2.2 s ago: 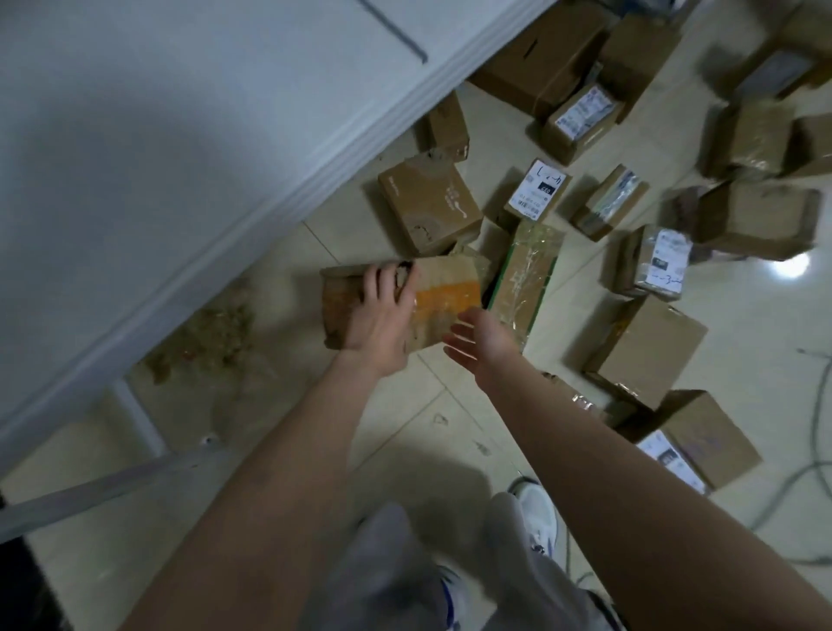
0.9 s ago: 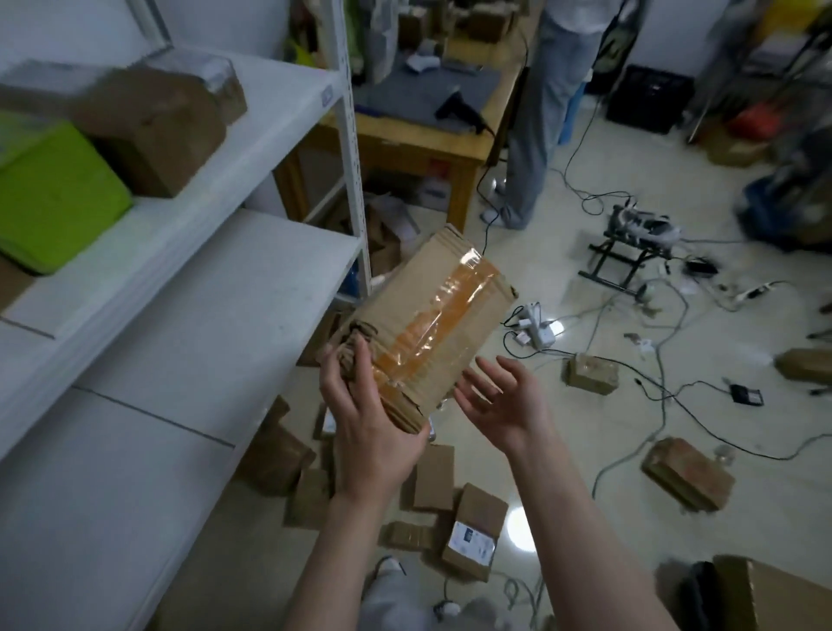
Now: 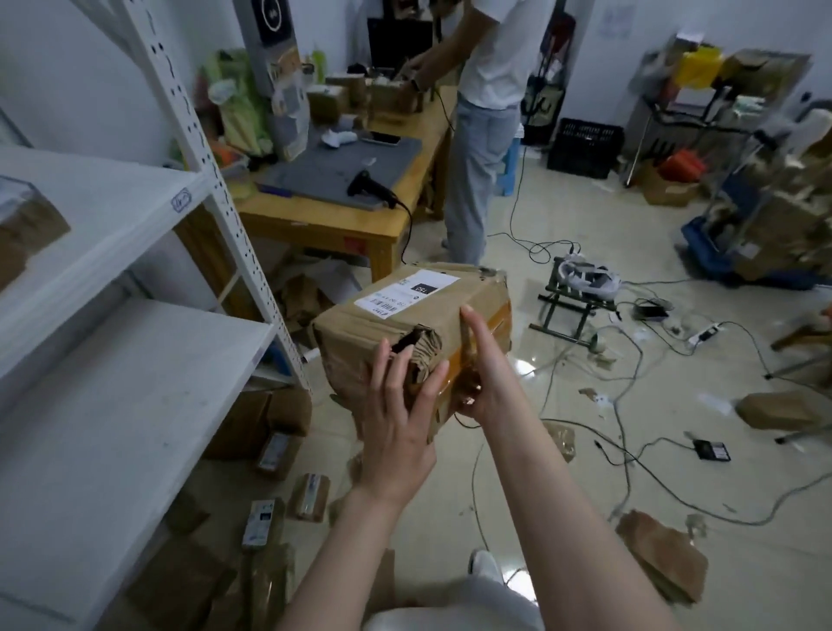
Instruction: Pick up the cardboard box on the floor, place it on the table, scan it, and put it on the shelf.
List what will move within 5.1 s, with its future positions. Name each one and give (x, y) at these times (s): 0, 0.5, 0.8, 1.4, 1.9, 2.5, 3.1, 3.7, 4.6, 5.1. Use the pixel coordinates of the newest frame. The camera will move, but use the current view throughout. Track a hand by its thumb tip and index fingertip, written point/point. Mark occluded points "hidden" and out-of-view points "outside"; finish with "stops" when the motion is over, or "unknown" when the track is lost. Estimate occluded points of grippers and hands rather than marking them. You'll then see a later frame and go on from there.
torn cardboard box with orange tape: (413, 338) (518, 250) (479, 216) (377, 192) (330, 195) (330, 188) (315, 199) (322, 188) (335, 182) (321, 194)
black corded barcode scanner: (370, 187) (370, 187) (370, 187) (370, 187) (370, 187) (366, 188) (355, 157) (359, 152) (354, 165) (355, 162)
left hand: (424, 419)/(438, 355) (560, 318)/(513, 250) (447, 212)/(406, 251) (368, 196)/(352, 233) (338, 183)/(317, 241) (338, 177)/(312, 223) (311, 192)/(273, 226) (320, 178)/(259, 212) (334, 165)/(274, 205) (316, 192)/(279, 214)
right hand: (456, 305)/(453, 339) (542, 234)/(531, 258) (507, 205)/(506, 231) (409, 177)/(407, 203) (394, 182)/(399, 190) (377, 197)/(376, 198) (371, 173)/(362, 162) (369, 165)/(357, 160) (364, 178)/(358, 174) (366, 177)/(361, 172)

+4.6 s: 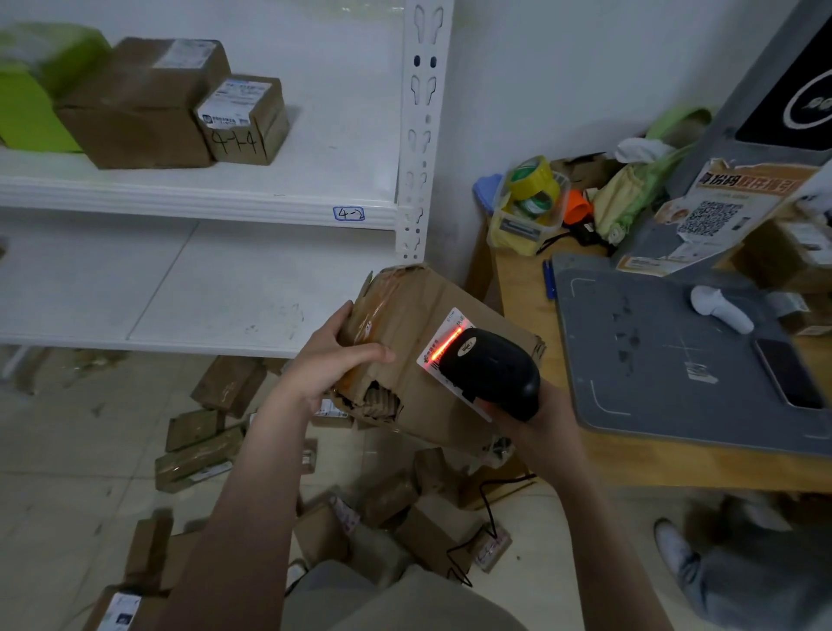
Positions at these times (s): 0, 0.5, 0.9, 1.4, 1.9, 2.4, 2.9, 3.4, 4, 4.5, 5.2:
torn cardboard box with orange tape: (429, 362) (426, 348) (441, 353) (444, 345) (427, 345) (346, 318) (68, 345) outside outside outside outside
black corded barcode scanner: (497, 375) (552, 369) (574, 404) (562, 397) (564, 398) (562, 415) (562, 415) hidden hidden hidden hidden
left hand: (399, 353)/(359, 302) (395, 343)/(357, 312) (400, 344)/(362, 330) (414, 334)/(363, 325) (386, 336)/(361, 327) (292, 315)/(274, 308) outside outside outside outside outside
right hand: (481, 403)/(488, 388) (536, 398)/(543, 386) (564, 431)/(574, 416) (556, 427)/(559, 413) (547, 423)/(578, 415) (472, 333)/(501, 322) (143, 330)/(182, 319) outside outside outside outside

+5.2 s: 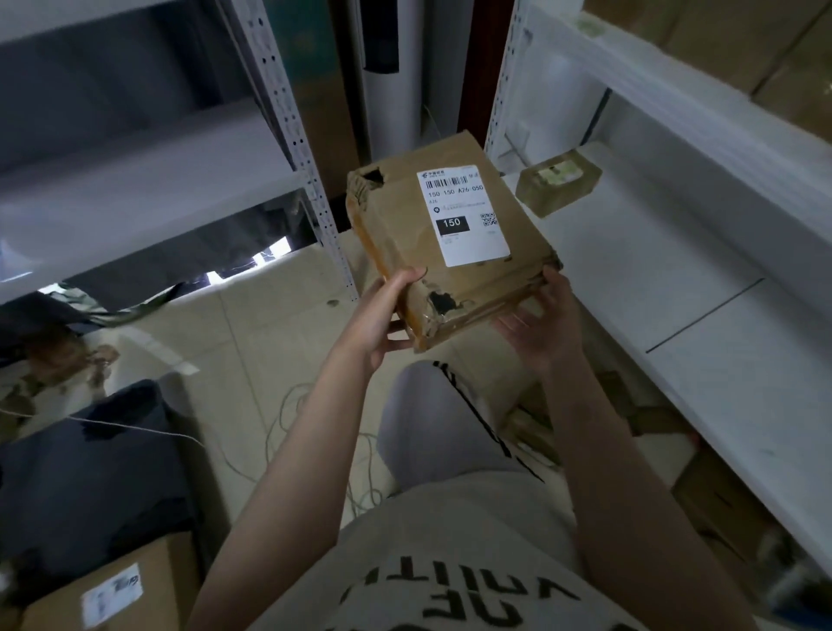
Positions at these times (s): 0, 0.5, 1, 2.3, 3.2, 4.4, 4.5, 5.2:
torn cardboard box with orange tape: (450, 238) (475, 158) (597, 155) (578, 189) (591, 182) hidden hidden hidden
left hand: (424, 270)/(422, 281) (454, 168)/(443, 191) (580, 149)/(558, 175) (581, 172)/(574, 181) (617, 217)/(600, 230) (592, 481)/(579, 481) (567, 492)/(559, 490) (459, 507)/(452, 494)
right hand: (535, 270)/(520, 274) (536, 194)/(523, 202) (628, 198)/(619, 201) (600, 217)/(599, 210) (623, 255)/(622, 273) (517, 541)/(520, 542) (494, 545)/(495, 543) (420, 505)/(423, 499)

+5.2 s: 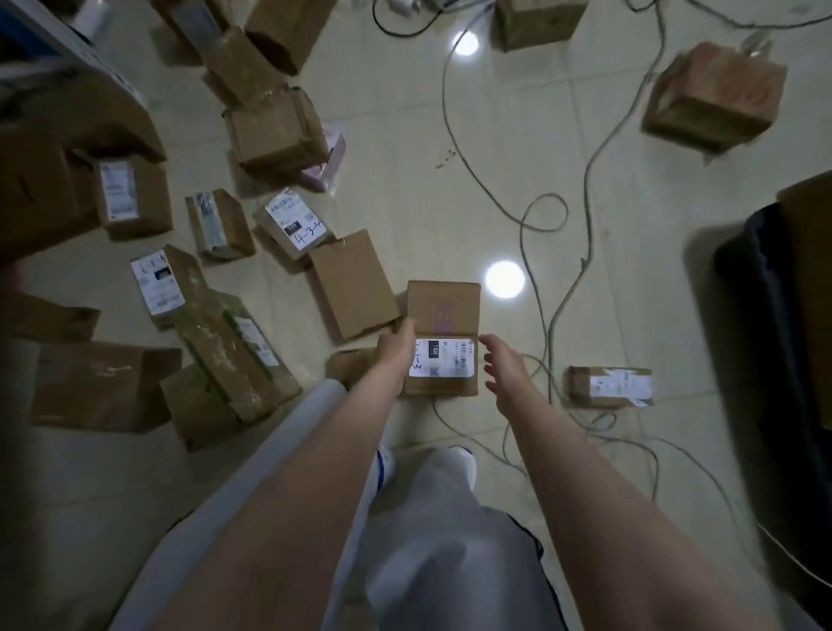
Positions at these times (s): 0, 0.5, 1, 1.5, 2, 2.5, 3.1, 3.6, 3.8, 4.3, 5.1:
cardboard box with purple print, marked 2-1-3: (442, 338) (441, 337) (441, 290) outside hidden hidden hidden hidden hidden hidden hidden
left hand: (416, 315)/(415, 337) (431, 313)/(415, 343) (406, 279)/(406, 304) outside unknown
right hand: (482, 341)/(474, 349) (468, 321)/(454, 340) (481, 292)/(473, 302) outside unknown

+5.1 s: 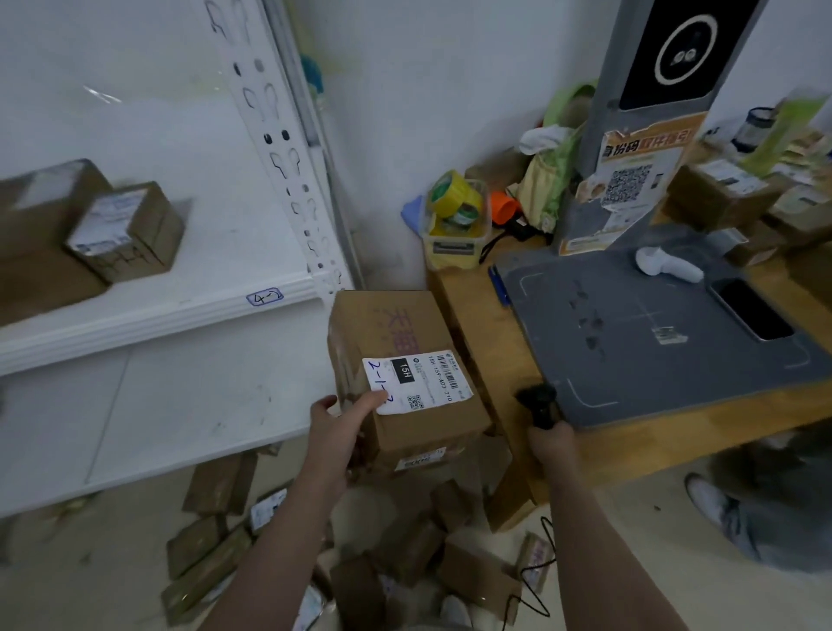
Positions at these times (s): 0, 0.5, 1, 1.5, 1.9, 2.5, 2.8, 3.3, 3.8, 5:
black corded barcode scanner: (538, 406) (502, 348) (334, 417) (153, 516) (18, 603) outside (4, 626) (370, 472) (545, 432) (537, 420)
cardboard box with purple print, marked 2-1-3: (406, 377) (375, 374) (185, 419) (3, 475) outside outside outside (54, 472) (327, 424) (282, 439)
left hand: (380, 388)/(341, 392) (352, 400)/(322, 401) (178, 492)/(163, 473) (86, 577)/(12, 528) (94, 602)/outside (44, 618)/outside outside (121, 574)/(66, 504) (349, 472)/(345, 464) (308, 461)/(308, 463)
right hand: (533, 435)/(536, 437) (483, 371)/(490, 357) (316, 435)/(318, 444) (146, 541)/(148, 545) (4, 617)/outside outside outside (347, 494)/(369, 477) (530, 457)/(546, 451) (443, 392)/(470, 372)

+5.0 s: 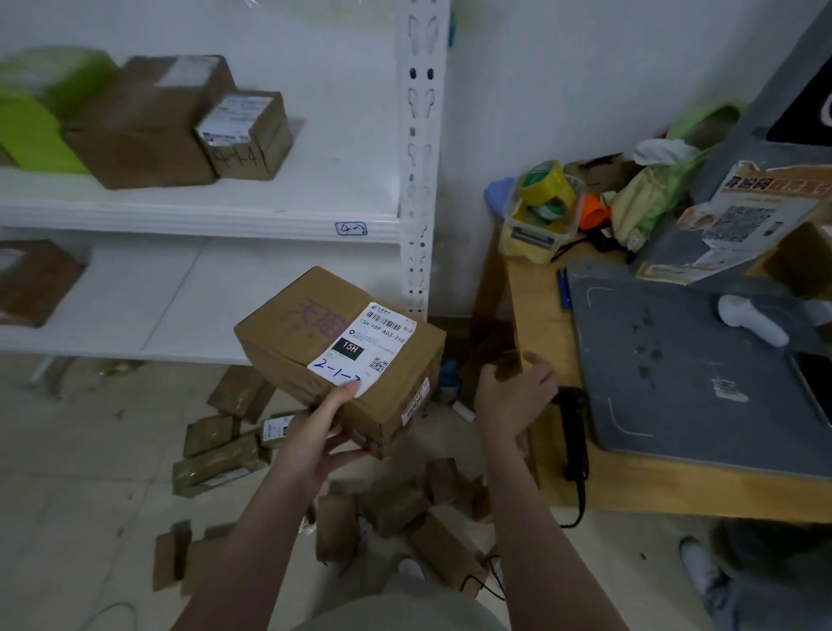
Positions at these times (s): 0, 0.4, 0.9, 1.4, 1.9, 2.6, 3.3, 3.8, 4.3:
cardboard box with purple print, marked 2-1-3: (342, 358) (201, 405) outside outside (48, 353) (93, 307) (93, 286) (84, 291) (84, 291)
left hand: (361, 384)/(353, 388) (115, 454)/(138, 457) outside outside outside (6, 327)/(9, 327) (28, 320)/(38, 322) (93, 386)/(88, 393) (175, 468)/(166, 443)
right hand: (490, 368)/(522, 358) (239, 368)/(232, 383) outside outside outside/(11, 365) (46, 314)/(53, 320) (80, 333)/(88, 323) (155, 388)/(151, 384) (219, 440)/(225, 442)

